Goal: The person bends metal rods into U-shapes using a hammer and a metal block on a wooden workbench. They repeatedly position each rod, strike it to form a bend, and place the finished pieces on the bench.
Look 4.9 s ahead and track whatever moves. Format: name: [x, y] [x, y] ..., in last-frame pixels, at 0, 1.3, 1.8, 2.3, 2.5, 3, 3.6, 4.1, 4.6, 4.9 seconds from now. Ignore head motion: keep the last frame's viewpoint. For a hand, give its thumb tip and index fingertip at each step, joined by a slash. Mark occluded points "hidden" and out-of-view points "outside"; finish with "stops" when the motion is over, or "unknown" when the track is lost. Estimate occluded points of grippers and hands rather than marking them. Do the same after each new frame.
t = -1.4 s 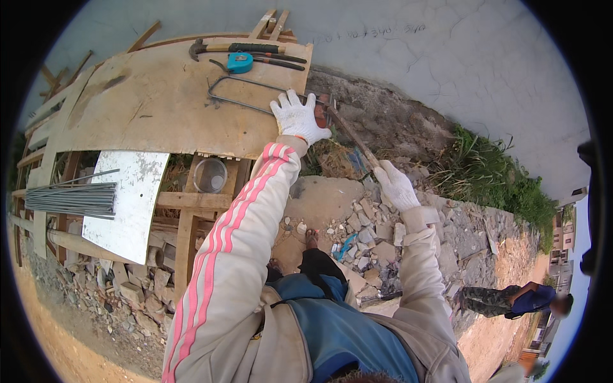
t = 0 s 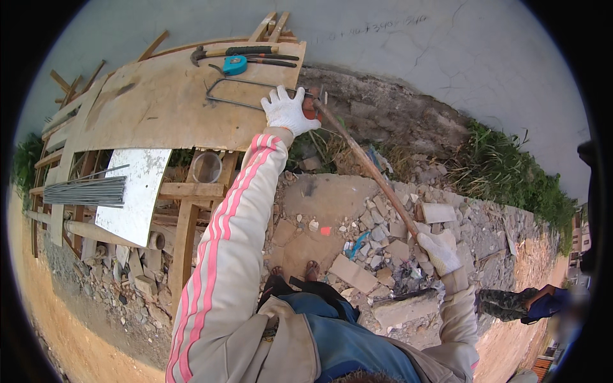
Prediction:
bent rectangular steel rod loop: [257, 94] [256, 93] [257, 93] [265, 100] [266, 105] [256, 107] [280, 80] [298, 154] [287, 153] [278, 157]
long rusty rebar bending lever: [375, 174] [273, 205] [313, 202] [422, 143] [366, 116] [320, 84] [343, 81] [329, 92] [334, 102] [332, 102]
left hand: [317, 125]/[299, 89] [303, 124]/[301, 114] [287, 109]/[281, 99] [224, 95]/[206, 95] [215, 98]/[200, 100] [196, 90]/[194, 90] [251, 74]/[244, 58] [282, 213]/[266, 198] [259, 217]/[268, 210] [239, 214]/[249, 211]
right hand: [419, 235]/[412, 242] [245, 253]/[242, 262] [293, 272]/[297, 278] [383, 161]/[383, 164] [351, 120]/[351, 123] [314, 92]/[317, 95] [334, 88]/[331, 88] [323, 98]/[320, 97] [324, 104]/[323, 105] [321, 107]/[322, 108]

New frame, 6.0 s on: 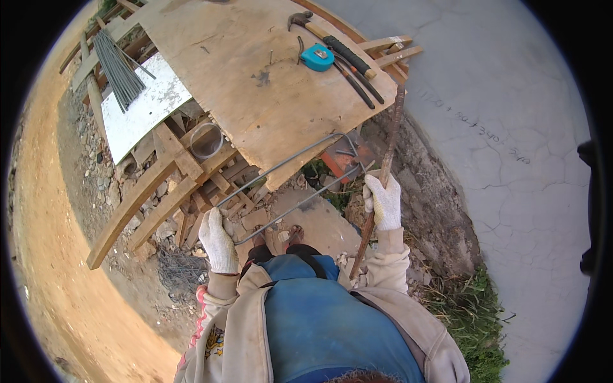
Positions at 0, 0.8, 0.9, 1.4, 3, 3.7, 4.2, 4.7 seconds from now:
long rusty rebar bending lever: [383, 180] [406, 206] [407, 200] [403, 184] [382, 208] [367, 238] [373, 257] [326, 271]
left hand: [213, 209]/[224, 216] [207, 206]/[217, 209] [206, 206]/[215, 207] [203, 206]/[214, 207] [217, 198]/[225, 202] [234, 201]/[241, 206] [232, 197]/[238, 204] [239, 195]/[245, 202]
right hand: [370, 175]/[369, 177] [410, 217]/[415, 222] [412, 208]/[418, 213] [409, 192]/[416, 191] [387, 223]/[390, 231] [360, 266]/[363, 271] [363, 332]/[357, 337] [297, 331]/[301, 334]

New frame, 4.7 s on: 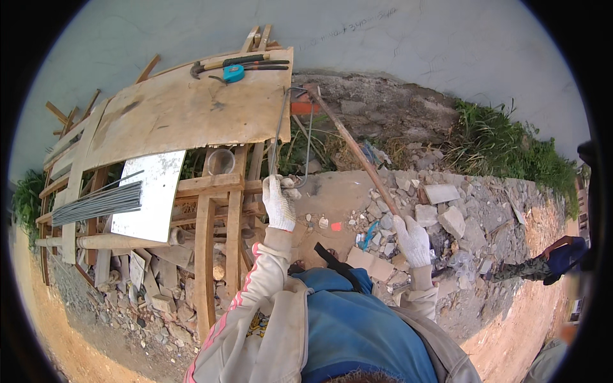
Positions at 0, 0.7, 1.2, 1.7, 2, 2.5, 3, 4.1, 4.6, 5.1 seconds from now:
bent rectangular steel rod loop: [292, 136] [295, 138] [295, 138] [296, 135] [293, 136] [297, 133] [320, 146] hidden hidden hidden
long rusty rebar bending lever: [366, 165] [372, 156] [358, 169] [329, 175] [309, 184] [339, 172] [397, 135] [351, 206] [349, 224] [326, 219]
left hand: [272, 176]/[279, 177] [275, 176]/[282, 177] [278, 177]/[284, 178] [281, 180]/[285, 182] [280, 179]/[284, 180] [276, 171]/[280, 165] [294, 198]/[293, 186] [318, 288]/[317, 291] [182, 189]/[182, 188] [122, 181]/[116, 185]
right hand: [398, 217]/[404, 223] [412, 210]/[416, 217] [391, 229]/[388, 241] [345, 247]/[339, 268] [311, 246]/[304, 265] [354, 239]/[357, 246] [398, 211]/[399, 208] [374, 211]/[374, 205] [356, 196]/[357, 191] [345, 164]/[347, 162]

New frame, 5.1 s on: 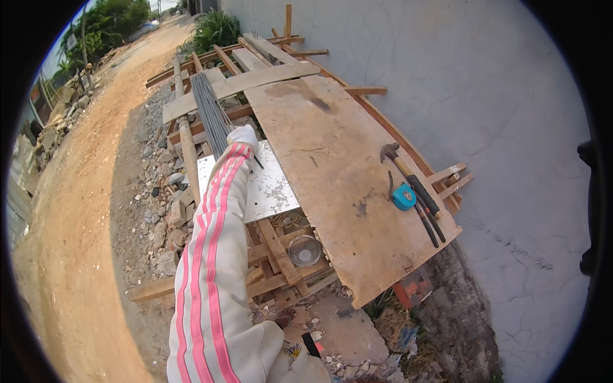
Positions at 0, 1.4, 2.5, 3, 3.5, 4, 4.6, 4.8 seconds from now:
long rusty rebar bending lever: [312, 349] [401, 370] outside outside outside outside outside outside
long thin steel rod: [233, 126] [318, 261] [428, 327] [429, 322] [423, 334] [434, 351] outside hidden
left hand: [253, 140]/[248, 135] [376, 327]/[381, 322] [433, 369]/[430, 369] [438, 368]/[434, 371] [425, 381]/[420, 382] outside/[424, 377] [486, 372]/[492, 367] outside/[521, 381]
right hand: [373, 343]/[377, 342] [394, 371]/[399, 366] outside outside outside outside outside outside

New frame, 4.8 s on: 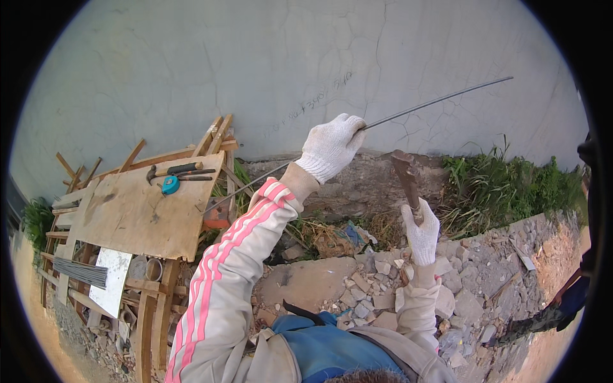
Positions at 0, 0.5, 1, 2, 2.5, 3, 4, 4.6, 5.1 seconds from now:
long rusty rebar bending lever: [414, 199] [340, 226] [324, 216] [344, 223] [341, 239] [344, 225] [302, 206] [251, 201] [250, 195]
long thin steel rod: [354, 131] [296, 150] [241, 209] [262, 222] [260, 226] [263, 223] [228, 210] [219, 209] [222, 211]
left hand: [360, 134]/[360, 126] [301, 177]/[309, 172] [266, 214]/[272, 213] [293, 223]/[298, 224] [291, 233]/[297, 235] [293, 228]/[297, 228] [213, 210]/[212, 210] [187, 201]/[175, 200] [183, 200]/[171, 199]
right hand: [406, 209]/[409, 201] [324, 227]/[321, 220] [321, 231]/[324, 230] [345, 240]/[351, 242] [338, 256]/[342, 259] [343, 242]/[351, 245] [307, 220]/[311, 217] [260, 215]/[263, 214] [258, 211]/[263, 206]

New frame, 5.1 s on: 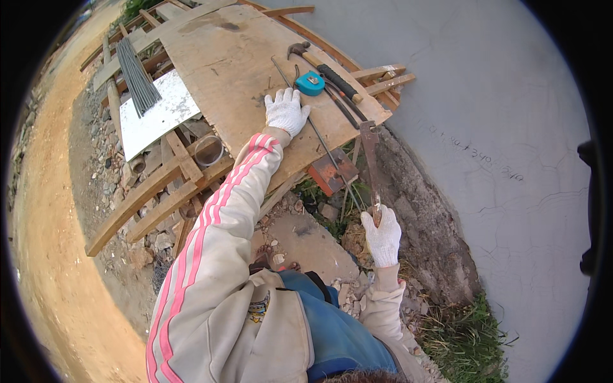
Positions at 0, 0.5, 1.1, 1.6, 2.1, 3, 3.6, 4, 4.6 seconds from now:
long rusty rebar bending lever: [375, 191] [401, 223] [394, 194] [391, 198] [392, 199] [383, 219] [356, 229] [353, 241] [348, 258]
long thin steel rod: [330, 158] [341, 177] [343, 189] [338, 190] [347, 196] [342, 186] [306, 196] [328, 185] [334, 186]
left hand: [307, 108]/[295, 92] [306, 106]/[295, 90] [305, 105]/[292, 90] [304, 105]/[291, 90] [363, 245]/[362, 249] [340, 302]/[325, 317] [227, 256]/[230, 264] [224, 264]/[232, 257] [224, 254]/[230, 245]
right hand: [366, 215]/[373, 214] [402, 234]/[405, 233] [395, 195]/[404, 199] [390, 201]/[396, 204] [389, 200]/[395, 203] [383, 221]/[389, 225] [353, 234]/[360, 247] [348, 298]/[351, 298] [346, 303]/[346, 306]

